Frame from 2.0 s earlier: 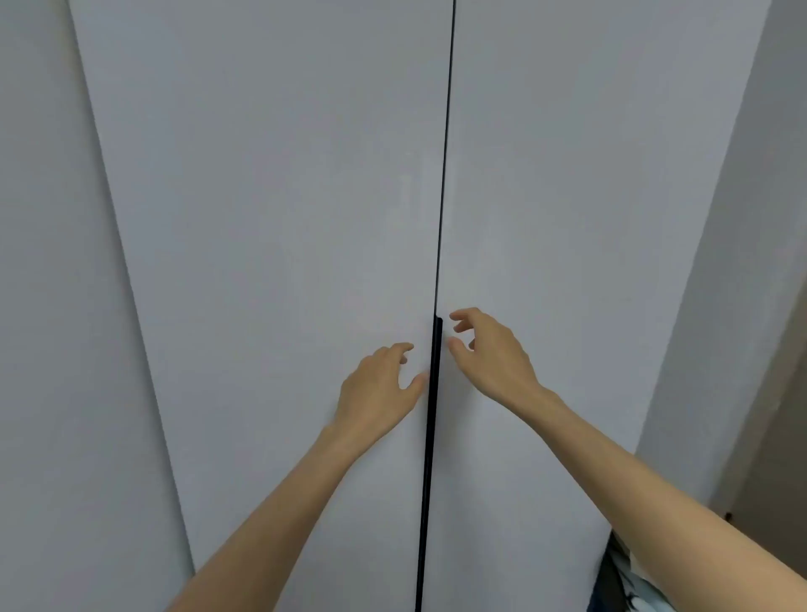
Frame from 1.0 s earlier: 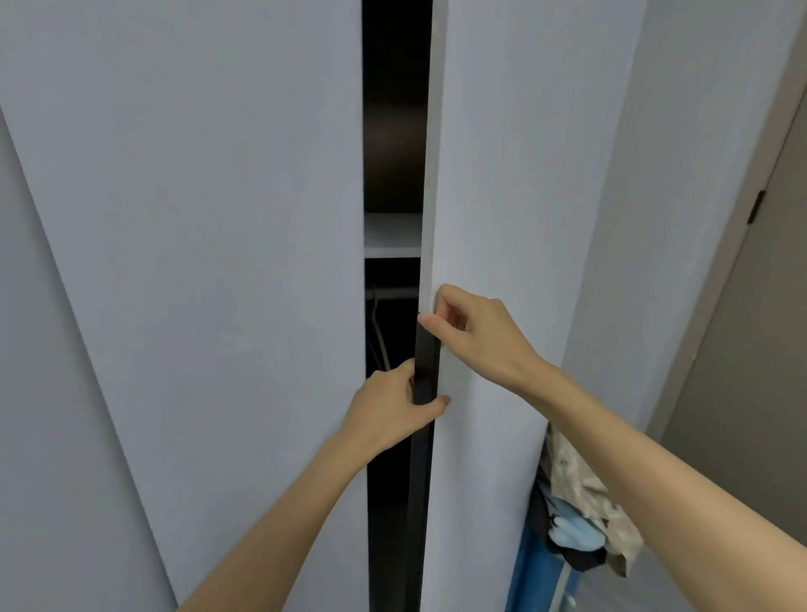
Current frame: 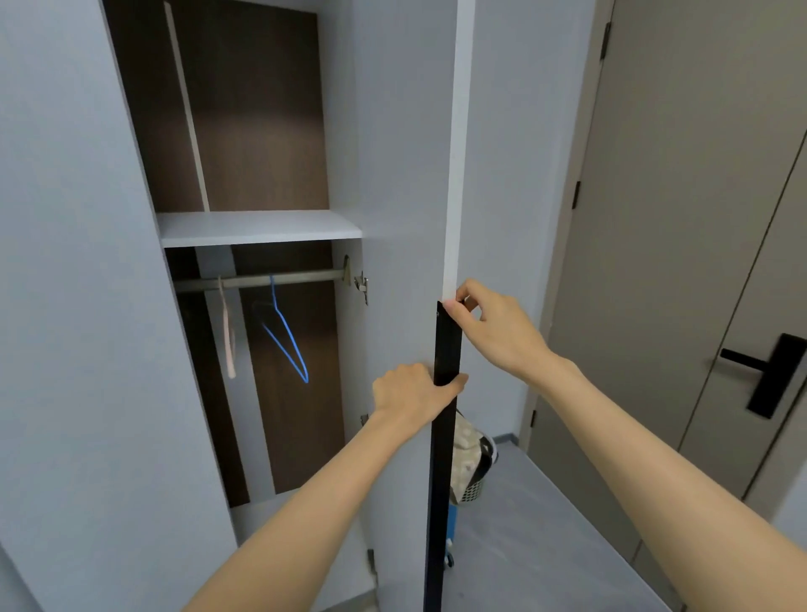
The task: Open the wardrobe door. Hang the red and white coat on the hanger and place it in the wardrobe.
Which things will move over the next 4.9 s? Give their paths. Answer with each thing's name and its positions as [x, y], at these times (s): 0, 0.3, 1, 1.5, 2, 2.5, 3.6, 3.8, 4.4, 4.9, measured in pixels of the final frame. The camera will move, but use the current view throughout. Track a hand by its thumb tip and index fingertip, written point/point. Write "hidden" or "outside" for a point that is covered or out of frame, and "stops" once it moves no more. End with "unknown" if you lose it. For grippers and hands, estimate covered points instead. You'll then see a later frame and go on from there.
white wardrobe door with black handle: [406, 309] [403, 315] [412, 344] stops
plain white wardrobe door: [82, 315] [82, 315] [82, 315] [32, 281] [35, 286] outside outside outside outside hidden
left hand: [464, 370]/[428, 392] [444, 382]/[418, 371] [180, 347]/[116, 312] [188, 305]/[116, 264] [176, 314]/[98, 267] [72, 376]/outside outside outside [182, 508]/[201, 458] outside
right hand: [447, 299]/[455, 309] [451, 313]/[446, 305] [212, 285]/[207, 273] [145, 230]/[148, 219] [129, 233]/[139, 230] [11, 271]/outside outside outside [257, 510]/[246, 489] outside

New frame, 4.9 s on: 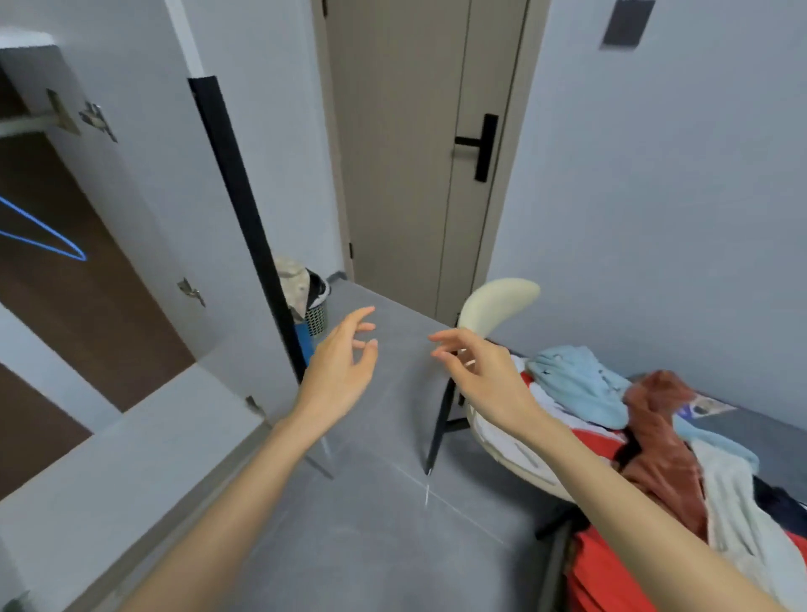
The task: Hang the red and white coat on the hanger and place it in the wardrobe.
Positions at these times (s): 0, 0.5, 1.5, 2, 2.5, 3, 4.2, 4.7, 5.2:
light blue fleece garment: [583, 382] [583, 382] [583, 382] [581, 377] [776, 440] [783, 560] [788, 571] stops
red and white coat: [555, 423] [555, 423] [555, 423] [555, 423] [555, 423] [555, 423] [559, 397] [618, 347] [621, 373]
left hand: [371, 341]/[374, 307] [510, 358]/[523, 338] [546, 376]/[538, 361] [562, 377]/[560, 355] [730, 404]/[735, 372] [795, 525]/outside [553, 409]/[550, 394] [620, 358]/[612, 325] [589, 364]/[613, 351]
right hand: [441, 352]/[428, 341] [578, 402]/[568, 387] [572, 383]/[580, 354] [597, 367]/[600, 361] outside outside [605, 422]/[603, 416] [637, 338]/[644, 336] [651, 386]/[659, 364]

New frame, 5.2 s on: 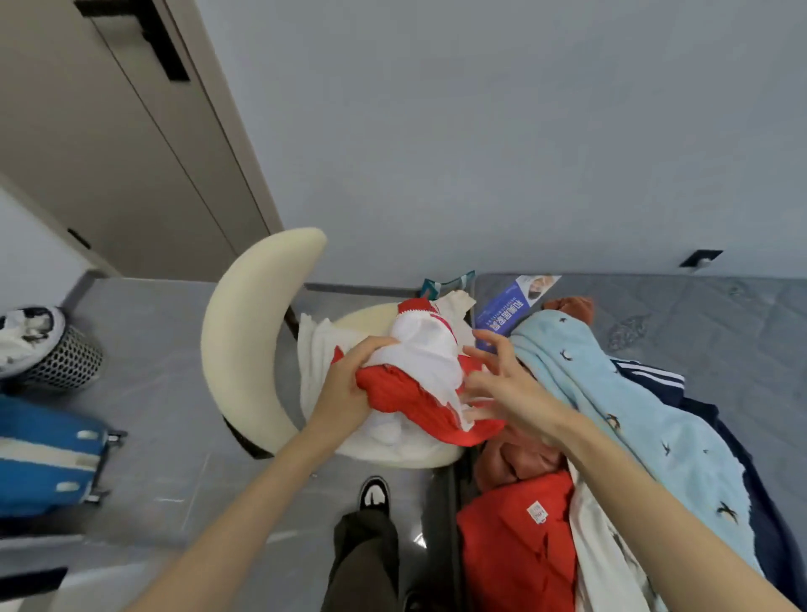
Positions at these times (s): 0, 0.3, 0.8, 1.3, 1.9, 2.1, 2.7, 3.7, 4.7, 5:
red and white coat: [422, 372] [391, 483] outside hidden hidden hidden hidden hidden hidden hidden
left hand: [377, 378]/[399, 349] [317, 486]/[338, 455] outside unknown
right hand: [462, 380]/[465, 335] [419, 437]/[420, 430] outside unknown

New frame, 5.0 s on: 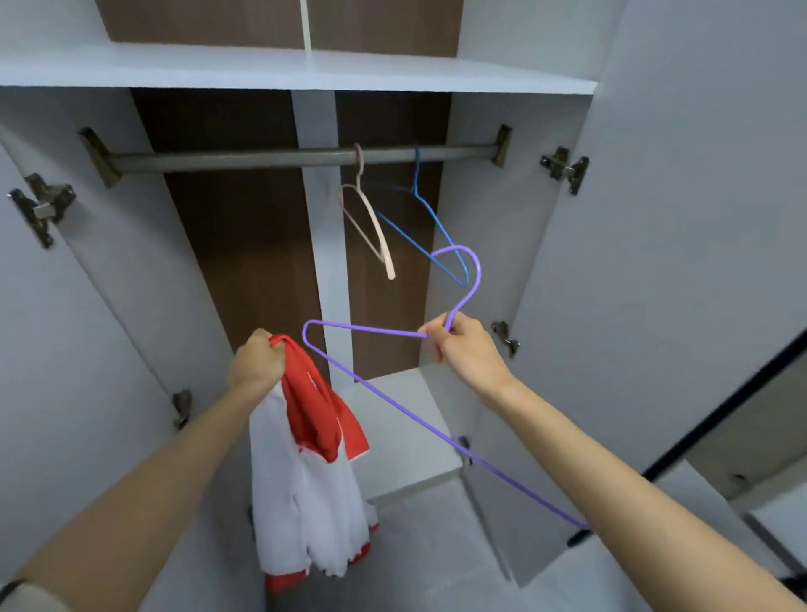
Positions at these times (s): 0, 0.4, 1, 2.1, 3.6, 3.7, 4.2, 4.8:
red and white coat: [309, 461] [379, 540] outside outside outside outside hidden hidden
purple hanger: [435, 366] [553, 528] outside outside outside outside outside outside
left hand: [275, 344]/[275, 347] [403, 398]/[411, 386] outside unknown
right hand: [435, 326]/[421, 338] [550, 481]/[536, 496] outside outside outside outside unknown

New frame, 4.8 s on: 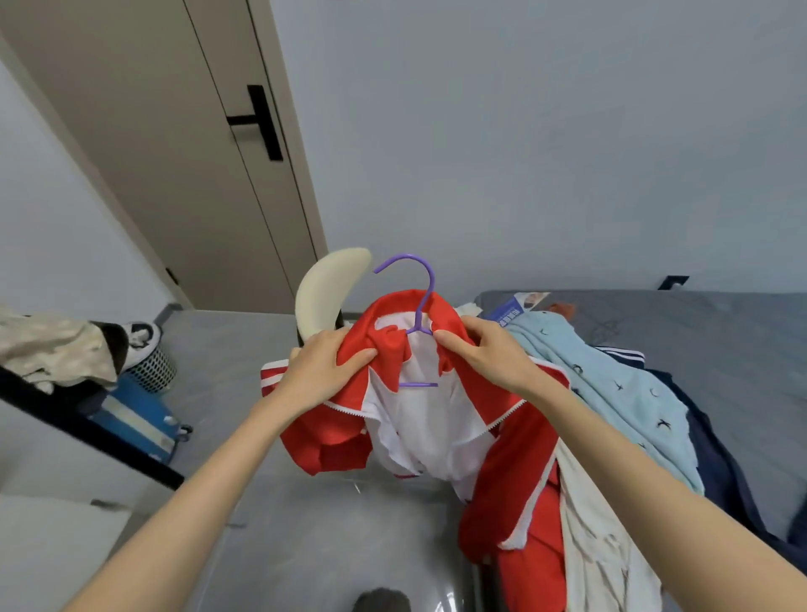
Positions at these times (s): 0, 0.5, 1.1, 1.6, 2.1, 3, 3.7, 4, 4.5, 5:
red and white coat: [422, 416] [418, 325] [422, 304] [420, 340] [417, 341] [422, 354] [424, 348] [424, 357] [424, 339] [421, 345]
purple hanger: [417, 338] [430, 285] [438, 275] [418, 312] stops
left hand: [374, 346]/[363, 342] [393, 276]/[386, 274] [412, 258]/[406, 246] [392, 342]/[393, 345] [379, 347]/[386, 350] [411, 405]/[404, 403] [413, 367]/[412, 358] [426, 387]/[412, 387] [404, 354]/[404, 356] [425, 368]/[402, 362]
right hand: [436, 329]/[442, 345] [438, 269]/[440, 275] [448, 258]/[449, 262] [432, 330]/[428, 331] [415, 334]/[418, 336] [426, 379]/[426, 381] [446, 370]/[443, 366] [443, 389]/[448, 391] [449, 312]/[453, 324] [433, 376]/[427, 363]

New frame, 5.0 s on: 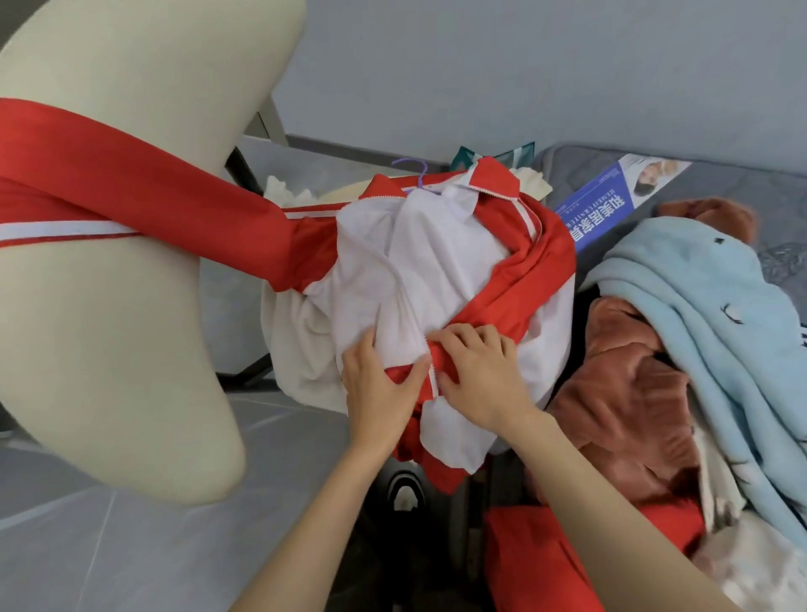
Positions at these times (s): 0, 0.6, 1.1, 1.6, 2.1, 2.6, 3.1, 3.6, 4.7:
red and white coat: [422, 290] [451, 299] [436, 312] [427, 316] [419, 313] [419, 305] [426, 317] [441, 340] [430, 338]
left hand: [424, 356]/[374, 323] [381, 381]/[360, 349] [411, 401]/[420, 417] [371, 378]/[380, 377] [364, 380]/[360, 366] [384, 376]/[381, 336] [393, 387]/[406, 403] [456, 427]/[468, 461] [448, 421]/[445, 413]
right hand: [440, 370]/[430, 333] [585, 366]/[562, 342] [464, 410]/[467, 382] [450, 324]/[451, 323] [397, 404]/[420, 373] [404, 378]/[402, 378] [475, 364]/[487, 376] [460, 464]/[449, 481] [441, 461]/[444, 486]

